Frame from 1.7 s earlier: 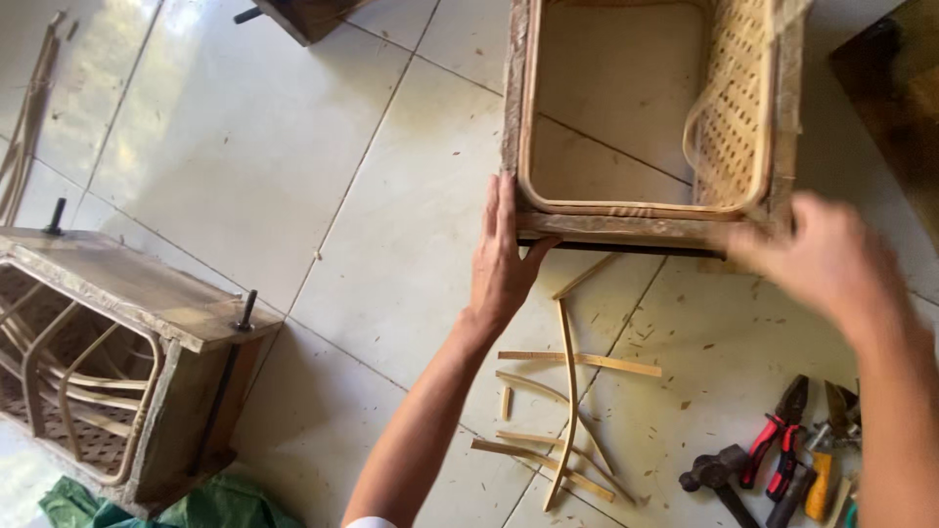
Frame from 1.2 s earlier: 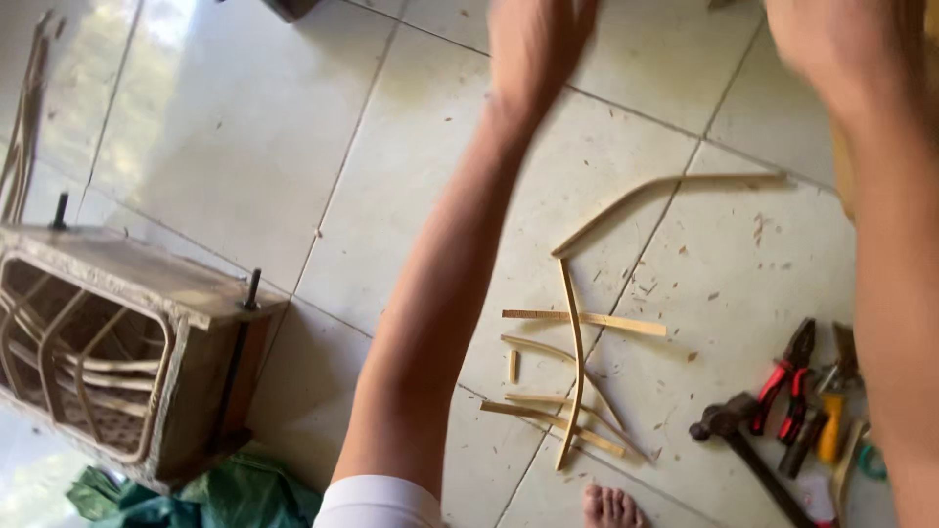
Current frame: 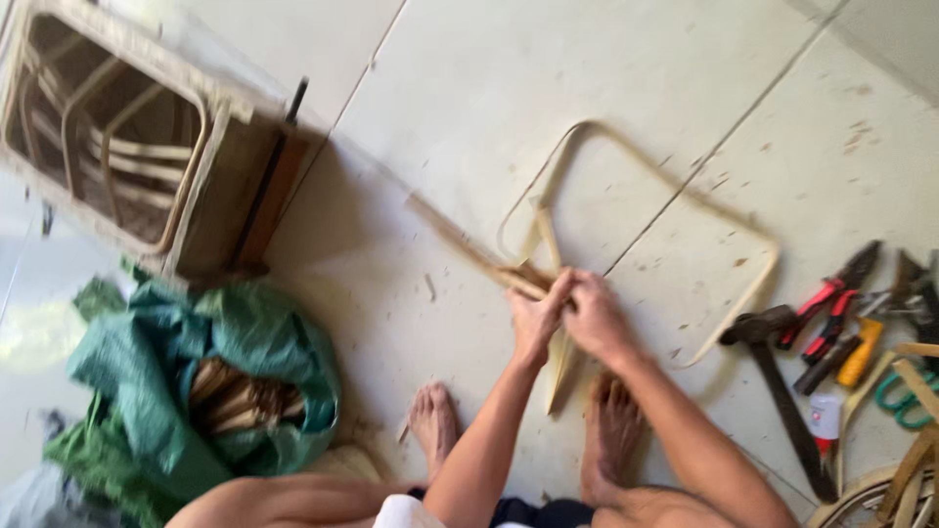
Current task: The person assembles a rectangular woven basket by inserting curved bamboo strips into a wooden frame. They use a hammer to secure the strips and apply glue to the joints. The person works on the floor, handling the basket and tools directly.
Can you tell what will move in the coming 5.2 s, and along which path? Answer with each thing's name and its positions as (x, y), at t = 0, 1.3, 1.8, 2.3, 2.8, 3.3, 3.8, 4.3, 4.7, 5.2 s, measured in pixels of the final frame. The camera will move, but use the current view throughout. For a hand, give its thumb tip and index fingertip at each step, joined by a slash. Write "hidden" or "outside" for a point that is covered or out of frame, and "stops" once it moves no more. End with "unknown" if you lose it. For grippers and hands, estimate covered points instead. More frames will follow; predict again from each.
wooden mold with woven basket and crossed bamboo braces: outside outside outside outside outside (718, 159) (627, 182) (618, 229) (629, 233) (634, 234)
bunch of bamboo strip offcuts: (540, 279) outside outside hidden hidden hidden hidden hidden hidden hidden
dark-handled hammer: (778, 384) (778, 384) (778, 384) (778, 384) (778, 384) (778, 384) (778, 384) (778, 384) (778, 384) (788, 365)
small white glue bottle with red cap: (825, 421) (825, 421) (825, 421) (825, 421) (825, 421) (825, 421) (825, 421) (838, 432) (844, 432) (852, 431)
left hand: (561, 279)/(547, 285) outside outside (607, 124)/(584, 72) (642, 108)/(610, 46) (543, 258)/(574, 180) (522, 345)/(539, 309) (524, 394)/(549, 360) (529, 382)/(557, 363) (526, 378)/(512, 309)
right hand: (557, 298)/(563, 267) (735, 138)/(781, 112) (705, 132)/(754, 112) (937, 9)/outside outside (669, 344)/(677, 343) (738, 423)/(764, 413) (813, 435)/(843, 426) (829, 410)/(840, 410) (753, 367)/(790, 370)

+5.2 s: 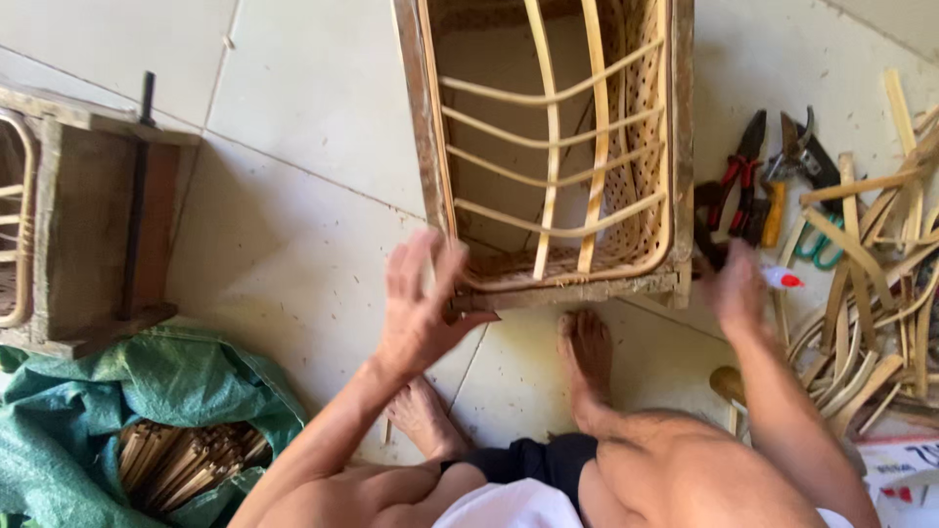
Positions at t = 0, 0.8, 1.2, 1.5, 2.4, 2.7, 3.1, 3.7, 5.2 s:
wooden mold with woven basket and crossed bamboo braces: (550, 139) (552, 153) (555, 122) (556, 110) (580, 113) (571, 124) (578, 150) (573, 165) (556, 169)
dark-handled hammer: (712, 235) (727, 241) (737, 82) outside (471, 134) (495, 234) (514, 297) (681, 332) (719, 299)
left hand: (490, 317)/(456, 248) (463, 269)/(434, 222) (453, 222)/(431, 185) (451, 217)/(429, 183) (476, 253)/(449, 219) (504, 306)/(443, 241) (487, 307)/(445, 247) (501, 325)/(496, 272) (498, 304)/(506, 273)
right hand: (684, 248)/(714, 241) (723, 271)/(715, 274) (732, 102)/(719, 120) outside (509, 158)/(492, 128) (535, 250)/(513, 216) (557, 315)/(537, 278) (694, 362)/(688, 340) (718, 333)/(717, 325)

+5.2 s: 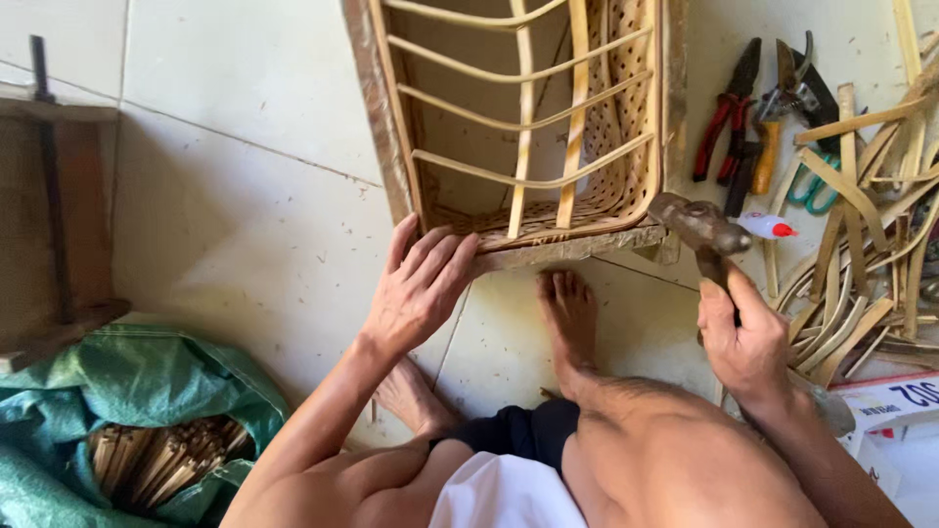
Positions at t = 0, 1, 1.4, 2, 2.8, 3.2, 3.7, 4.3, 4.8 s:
wooden mold with woven basket and crossed bamboo braces: (521, 110) (516, 40) (528, 37) (507, 62) (529, 98) (507, 103) (528, 150) (543, 175) (548, 202)
dark-handled hammer: (709, 249) outside outside (415, 60) (578, 225) (625, 347) (616, 339) stops
spray bottle of amber liquid: (822, 408) (822, 408) (822, 408) (822, 408) (822, 408) (822, 408) (796, 429) (735, 517) (687, 482)
left hand: (468, 270)/(473, 236) (381, 62)/(373, 50) (379, 74)/(365, 52) (391, 184)/(395, 160) (362, 135)/(346, 113) (499, 291)/(506, 234) (492, 267)/(483, 227) (490, 246)/(478, 213) (497, 244)/(482, 208)
right hand: (707, 286)/(706, 276) outside outside (489, 75)/(469, 43) (593, 282)/(593, 248) (601, 369)/(616, 354) (755, 361)/(787, 347) (651, 343)/(661, 318) (636, 308)/(645, 295)

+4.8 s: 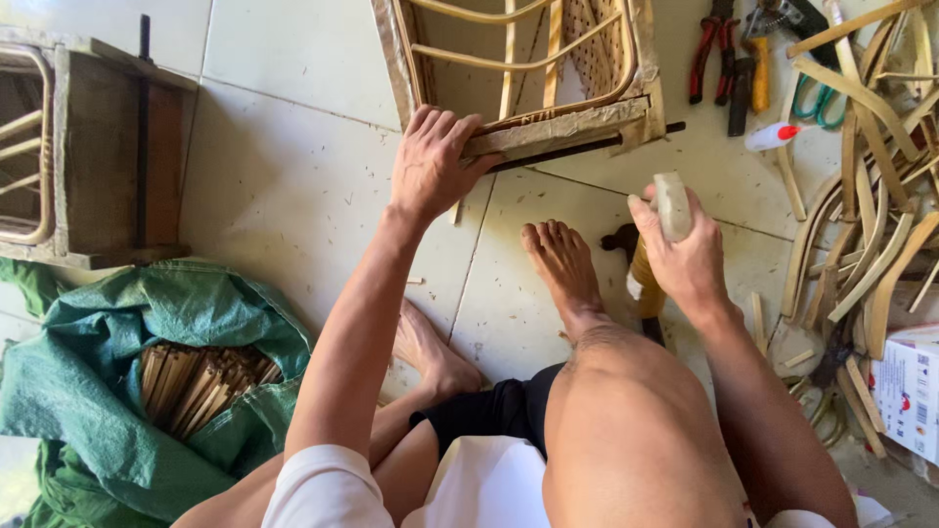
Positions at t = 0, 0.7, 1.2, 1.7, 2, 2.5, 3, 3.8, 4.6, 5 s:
wooden mold with woven basket and crossed bamboo braces: (521, 62) (522, 92) (521, 102) (512, 101) (463, 77) (463, 77) outside outside outside (411, 34)
spray bottle of amber liquid: (659, 249) (637, 246) (623, 250) (529, 218) (549, 216) (524, 195) (539, 177) outside (617, 77) (728, 99)
left hand: (497, 159)/(477, 117) (402, 185)/(416, 168) (415, 188)/(425, 173) (402, 166)/(410, 150) (388, 168)/(404, 154) (395, 143)/(415, 131) (395, 99)/(380, 95) outside (484, 77)/(464, 19) (441, 189)/(415, 146)
right hand: (638, 203)/(650, 197) (611, 205)/(628, 193) (591, 218)/(608, 203) (507, 228)/(514, 196) (524, 223)/(534, 197) (489, 188)/(502, 166) (526, 162)/(519, 123) outside outside (695, 122)/(681, 86)

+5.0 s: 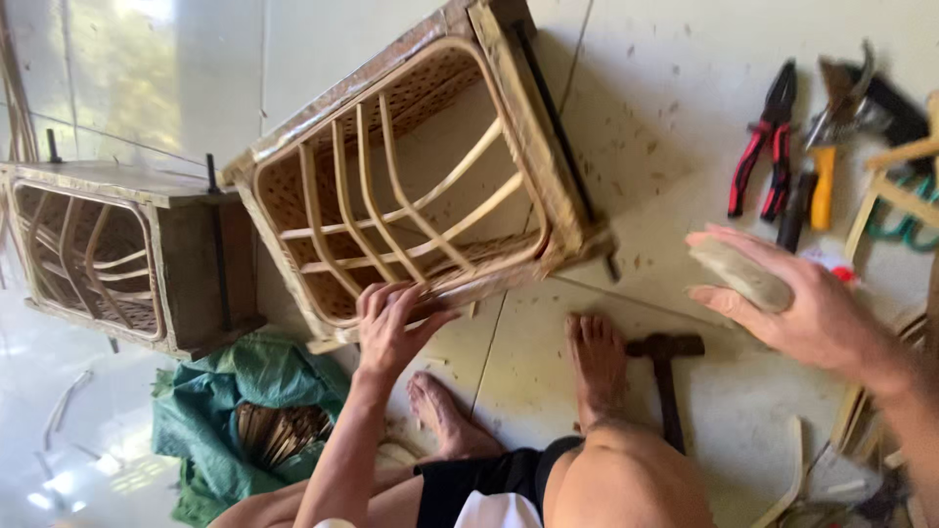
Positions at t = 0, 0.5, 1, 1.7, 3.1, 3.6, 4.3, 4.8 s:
wooden mold with woven basket and crossed bamboo braces: (411, 183) (401, 197) (402, 196) (390, 186) (390, 186) (390, 186) (379, 172) (320, 191)
spray bottle of amber liquid: (745, 279) (701, 289) (656, 129) (635, 163) outside (348, 14) (260, 210) (316, 293)
left hand: (450, 310)/(420, 283) (481, 336)/(445, 302) (533, 280)/(525, 251) (498, 319)/(478, 297) (447, 315)/(407, 296) (324, 307)/(286, 317) (323, 304)/(329, 289) (293, 319)/(304, 285)
right hand: (707, 293)/(699, 241) (647, 296)/(653, 270) (608, 152)/(608, 108) (587, 116)/(593, 98) outside (291, 49)/(314, 16) (262, 234)/(269, 204) (312, 316)/(321, 282)

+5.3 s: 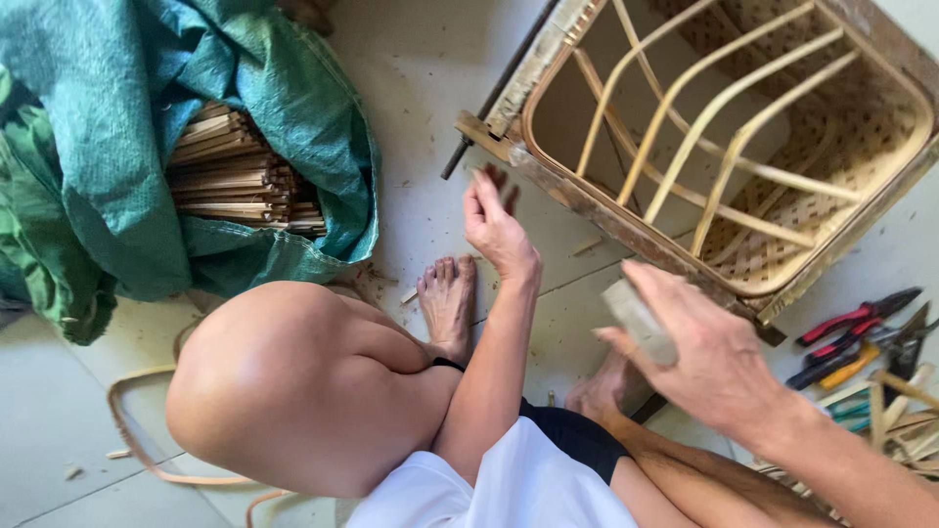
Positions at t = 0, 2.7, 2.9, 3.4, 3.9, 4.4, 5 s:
wooden mold with woven basket and crossed bamboo braces: (719, 132) (614, 152) (593, 79) (700, 76) (657, 120) (684, 157) (673, 136)
left hand: (473, 174)/(486, 161) (480, 95)/(469, 57) outside (702, 27)/outside outside outside outside

